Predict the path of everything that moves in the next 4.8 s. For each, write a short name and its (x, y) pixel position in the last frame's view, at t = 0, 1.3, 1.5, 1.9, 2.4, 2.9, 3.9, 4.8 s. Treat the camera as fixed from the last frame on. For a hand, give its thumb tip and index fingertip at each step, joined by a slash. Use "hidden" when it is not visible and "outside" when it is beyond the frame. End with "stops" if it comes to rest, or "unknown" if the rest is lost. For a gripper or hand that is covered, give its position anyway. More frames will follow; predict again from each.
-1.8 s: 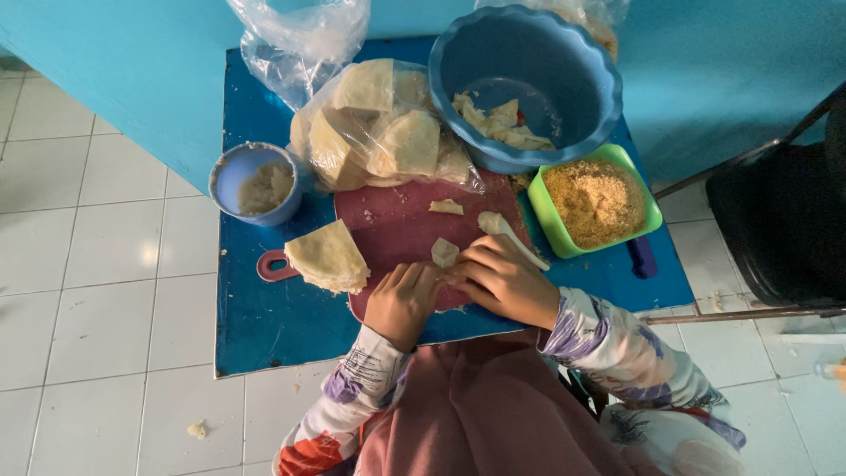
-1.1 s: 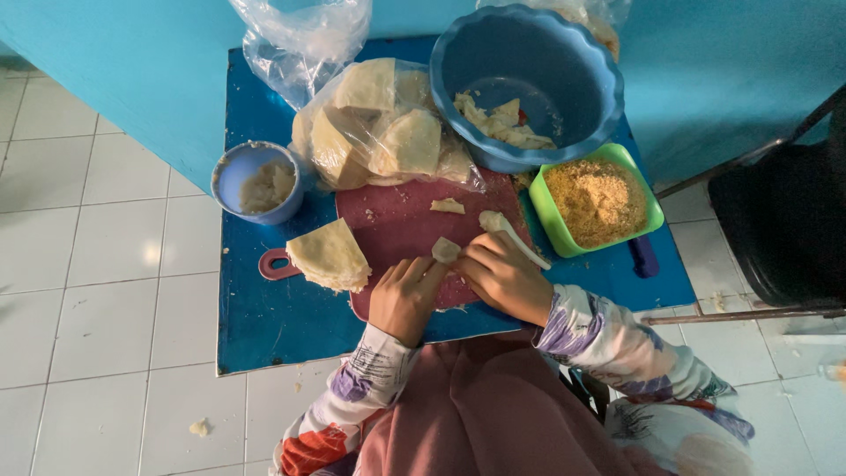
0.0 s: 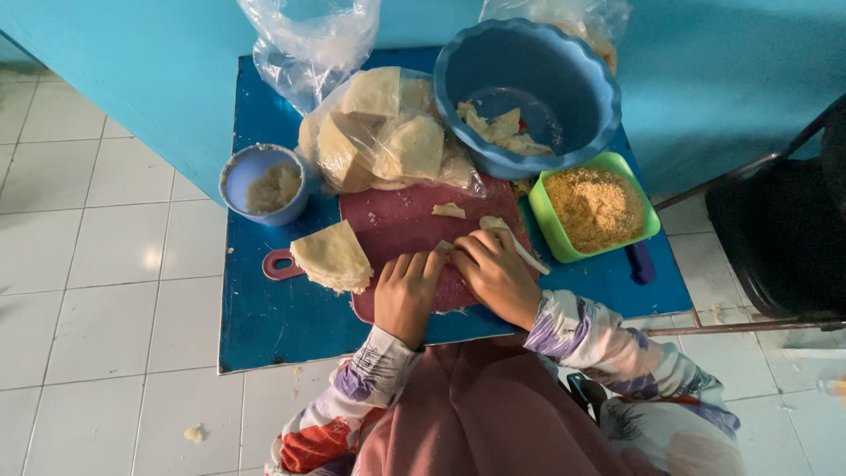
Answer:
white plastic spoon: (514, 243) (514, 243) (514, 243) (514, 243) (503, 234) (476, 239) (477, 226) (501, 228)
thin pastry wrapper: (444, 250) (432, 217) stops
thin pastry wrapper: hidden hidden hidden (288, 238) (429, 250) (441, 267) (447, 273) (444, 276)
left hand: (434, 273)/(436, 255) (373, 273)/(355, 253) (363, 270)/(354, 257) (268, 233)/(265, 231) (453, 268)/(448, 269) (448, 295)/(444, 274) (450, 300)/(449, 282) (419, 285)/(407, 277)
right hand: (460, 269)/(452, 251) (441, 241)/(431, 221) (421, 270)/(405, 247) (403, 283)/(367, 258) (512, 252)/(510, 220) (498, 260)/(466, 241) (501, 252)/(484, 231) (606, 198)/(614, 199)

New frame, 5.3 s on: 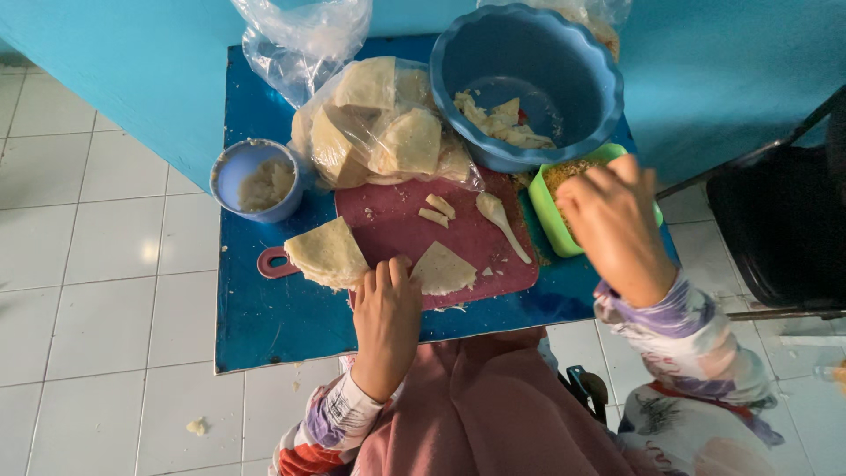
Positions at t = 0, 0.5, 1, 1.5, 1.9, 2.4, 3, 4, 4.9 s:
thin pastry wrapper: (443, 270) (435, 271) (435, 271) (446, 271) (447, 269) (441, 270) (437, 263) (437, 257) (438, 249)
left hand: (414, 280)/(407, 269) (433, 292)/(408, 264) (420, 277)/(411, 258) (435, 282)/(428, 267) (442, 283)/(440, 273) (442, 285)/(433, 267) (428, 291)/(429, 279) (433, 280)/(430, 267) (428, 280)/(431, 245)
right hand: (556, 205)/(563, 204) (446, 288)/(433, 270) (442, 282)/(442, 269) (469, 268)/(475, 259) (463, 268)/(470, 259) (453, 283)/(451, 271) (451, 300)/(445, 281) (450, 279)/(445, 263) (459, 277)/(446, 245)

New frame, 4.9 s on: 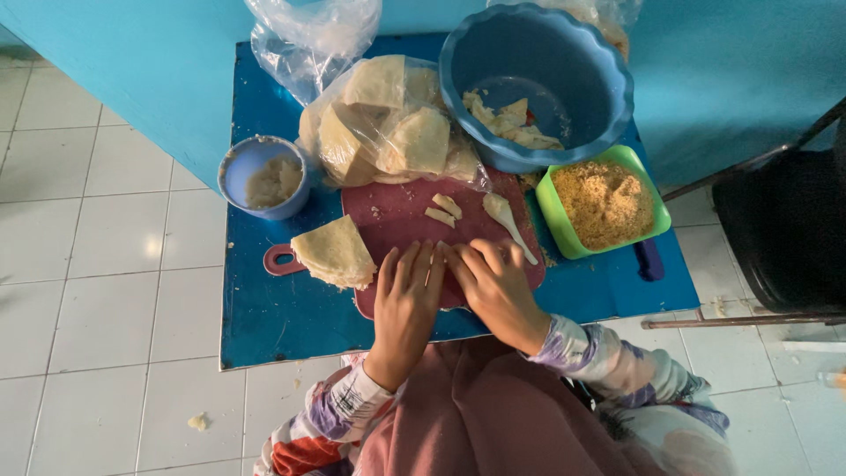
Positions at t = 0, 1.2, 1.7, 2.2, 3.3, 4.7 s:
thin pastry wrapper: (443, 249) (439, 219) stops
thin pastry wrapper: hidden hidden hidden hidden (336, 244) (268, 213)
left hand: (432, 280)/(436, 244) (364, 255)/(359, 252) (370, 265)/(357, 254) (373, 269)/(358, 257) (347, 253)/(342, 252) (273, 230)/(266, 227)
right hand: (463, 277)/(450, 244) (409, 273)/(388, 247) (405, 272)/(381, 248) (406, 275)/(382, 249) (401, 279)/(370, 258) (421, 269)/(391, 245)

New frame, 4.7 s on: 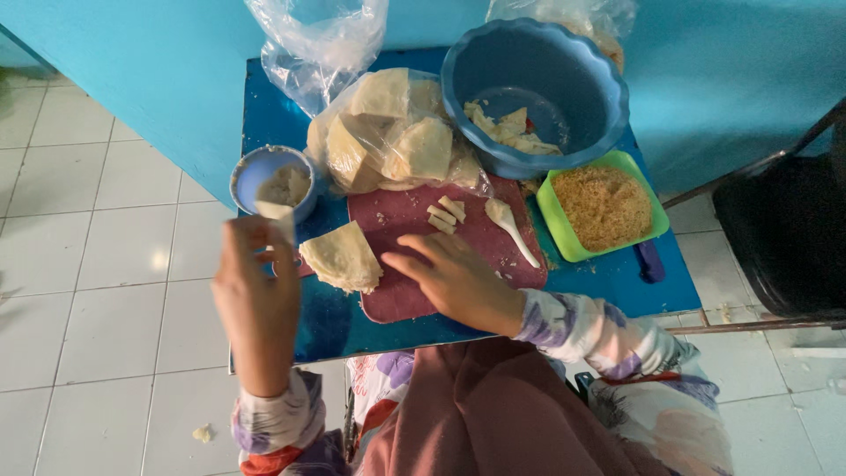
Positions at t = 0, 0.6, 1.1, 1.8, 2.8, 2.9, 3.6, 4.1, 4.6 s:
white plastic spoon: (509, 229) (502, 224) (476, 251) (507, 220) (505, 227) stops
thin pastry wrapper: (276, 221) (448, 266) (450, 273) (453, 274) (457, 279) (457, 279) (443, 281) (443, 280) (456, 281)
left hand: (281, 237)/(274, 234) (456, 291)/(451, 271) (454, 307)/(453, 289) (456, 304)/(456, 287) (435, 290)/(421, 285) (434, 287)/(427, 281) (444, 301)/(426, 273) (452, 297)/(423, 270) (443, 293)/(434, 273)
right hand: (425, 276)/(396, 252) (517, 243)/(503, 212) (492, 267)/(462, 253) (521, 239)/(512, 230) (592, 197)/(595, 198) (595, 195)/(598, 197) (458, 284)/(453, 275) (457, 294)/(451, 282) (485, 285)/(489, 273)

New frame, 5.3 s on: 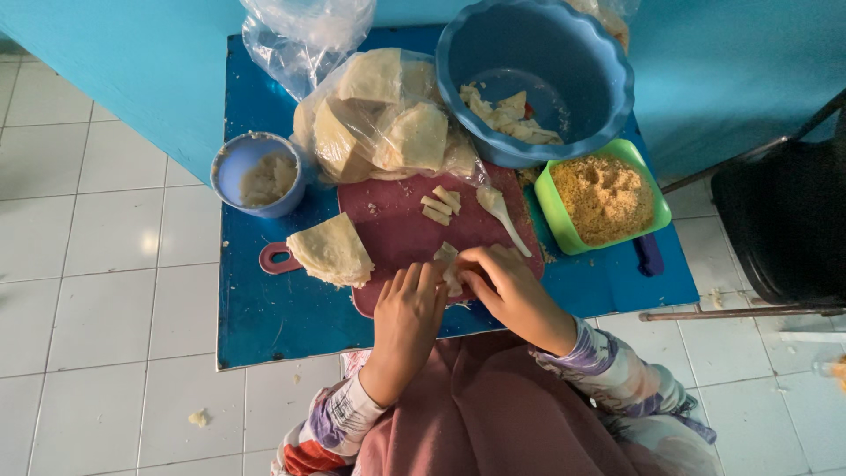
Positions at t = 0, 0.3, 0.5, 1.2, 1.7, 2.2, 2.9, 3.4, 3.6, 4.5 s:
thin pastry wrapper: (448, 268) (445, 269) (445, 266) (445, 257) (445, 253) (445, 253) (445, 255) (439, 252) (438, 249) (415, 190)
left hand: (444, 283)/(436, 274) (444, 301)/(436, 277) (439, 297)/(439, 284) (439, 276)/(437, 271) (437, 269)/(436, 264) (431, 279)/(443, 246) (432, 282)/(437, 255) (411, 272)/(415, 234) (378, 267)/(374, 237) (360, 254)/(352, 234)
right hand: (464, 278)/(458, 262) (465, 289)/(448, 274) (467, 293)/(452, 275) (457, 280)/(452, 267) (456, 275)/(453, 259) (457, 278)/(450, 261) (458, 270)/(449, 251) (462, 273)/(446, 243) (457, 264)/(444, 239) (421, 237)/(410, 223)

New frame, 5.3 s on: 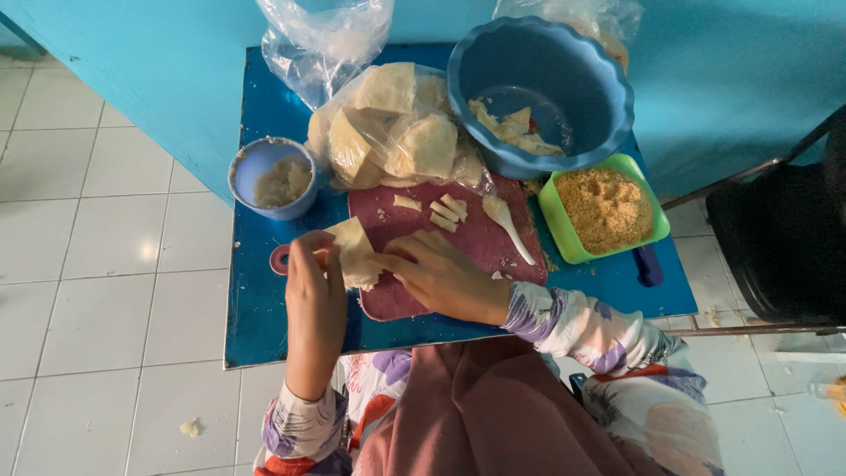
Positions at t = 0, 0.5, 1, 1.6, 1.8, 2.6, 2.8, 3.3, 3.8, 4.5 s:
white plastic spoon: (506, 225) (506, 225) (502, 227) (476, 245) (471, 242) (502, 228) (500, 221) stops
thin pastry wrapper: (344, 246) (289, 234) (441, 262) (445, 267) (445, 265) (451, 271) (451, 271) (451, 271) (451, 271) (442, 270)
left hand: (332, 251)/(321, 239) (278, 233)/(269, 224) (457, 283)/(456, 257) (446, 305)/(452, 280) (445, 304)/(452, 279) (416, 278)/(413, 261) (416, 274)/(410, 270) (427, 284)/(426, 271) (438, 289)/(425, 265) (450, 290)/(424, 259)
right hand: (400, 280)/(370, 256) (427, 260)/(403, 235) (511, 237)/(511, 209) (486, 264)/(459, 244) (483, 261)/(470, 239) (511, 256)/(515, 248) (576, 213)/(578, 195) (577, 200)/(580, 203) (469, 269)/(466, 259) (450, 285)/(457, 272)

